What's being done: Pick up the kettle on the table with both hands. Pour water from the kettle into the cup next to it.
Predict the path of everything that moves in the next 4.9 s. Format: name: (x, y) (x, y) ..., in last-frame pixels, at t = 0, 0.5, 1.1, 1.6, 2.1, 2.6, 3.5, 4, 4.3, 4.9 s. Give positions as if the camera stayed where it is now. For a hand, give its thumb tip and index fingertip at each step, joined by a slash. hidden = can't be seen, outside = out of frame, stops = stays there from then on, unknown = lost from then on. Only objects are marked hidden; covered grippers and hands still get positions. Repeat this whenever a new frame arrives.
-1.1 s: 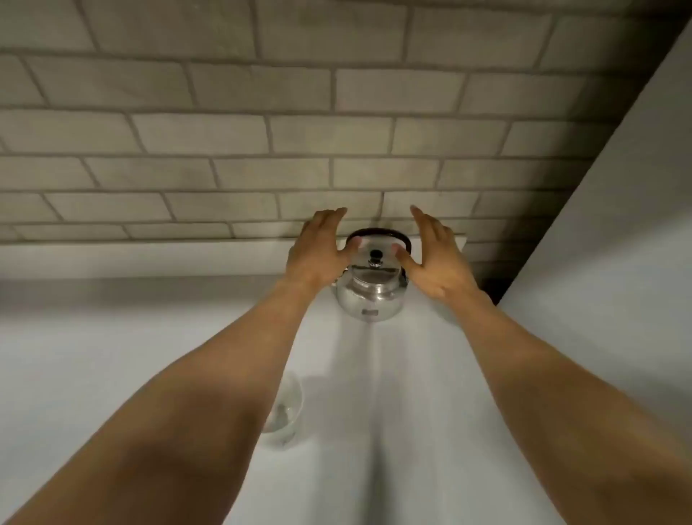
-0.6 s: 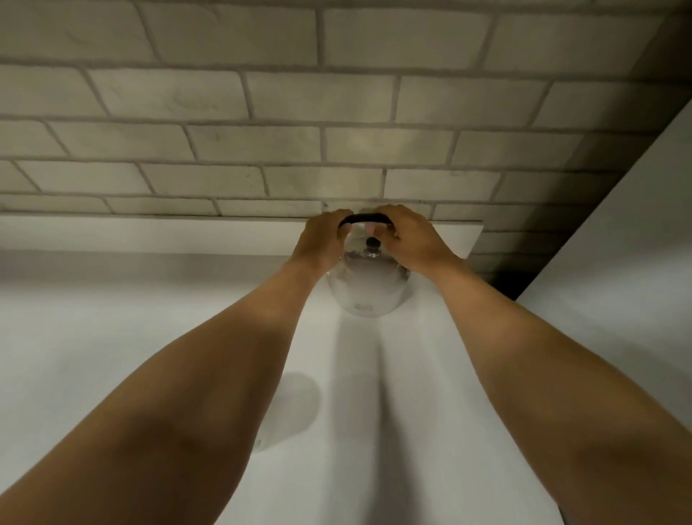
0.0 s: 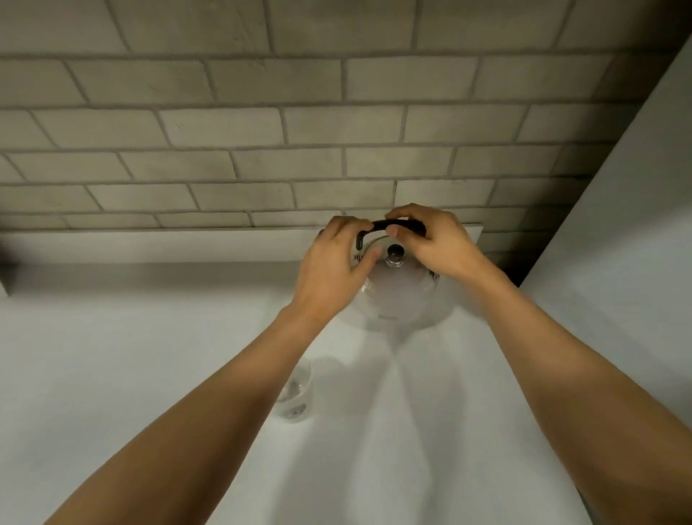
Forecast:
silver metal kettle with black handle: (394, 278) (417, 366) (407, 378) (398, 379) (394, 376) (395, 372) (402, 363) (398, 359) (395, 357) (393, 356)
left hand: (376, 248)/(369, 227) (400, 380)/(399, 329) (402, 403)/(377, 344) (386, 398)/(359, 347) (376, 393)/(351, 342) (377, 387)/(349, 338) (382, 377)/(349, 327) (377, 371)/(345, 321) (374, 370)/(343, 320) (369, 370)/(337, 321)
right hand: (391, 226)/(385, 219) (406, 293)/(406, 278) (363, 314)/(360, 294) (319, 328)/(317, 306) (297, 327)/(298, 316) (282, 330)/(285, 315) (270, 326)/(274, 315) (263, 326)/(270, 314) (260, 325)/(267, 313) (255, 327)/(265, 312)

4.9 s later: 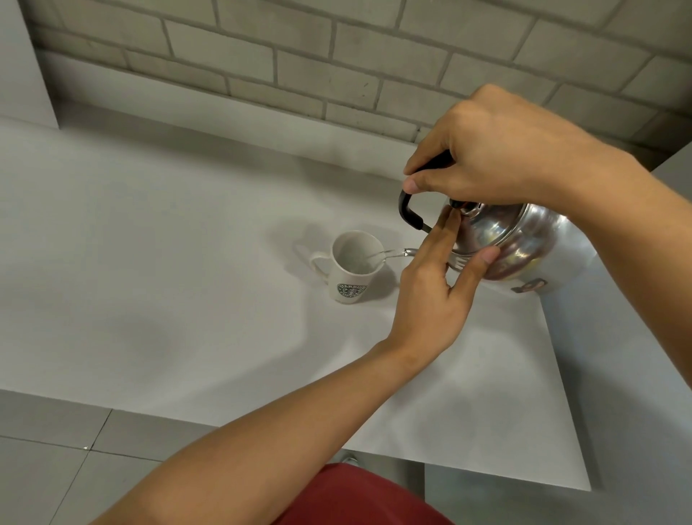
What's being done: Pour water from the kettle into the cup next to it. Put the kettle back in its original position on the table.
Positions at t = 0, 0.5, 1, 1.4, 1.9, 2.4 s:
silver metal kettle with black handle: (514, 235) (511, 232) (494, 247) (475, 272) (496, 270) (468, 193)
left hand: (484, 244)/(455, 202) (480, 239)/(453, 198) (476, 255)/(454, 212) (471, 285)/(455, 238) (469, 220)/(469, 193) (446, 143)/(450, 139)
right hand: (401, 179)/(402, 173) (398, 175)/(399, 167) (420, 175)/(417, 162) (468, 198)/(466, 183) (523, 212)/(529, 194) (522, 159)/(517, 141)

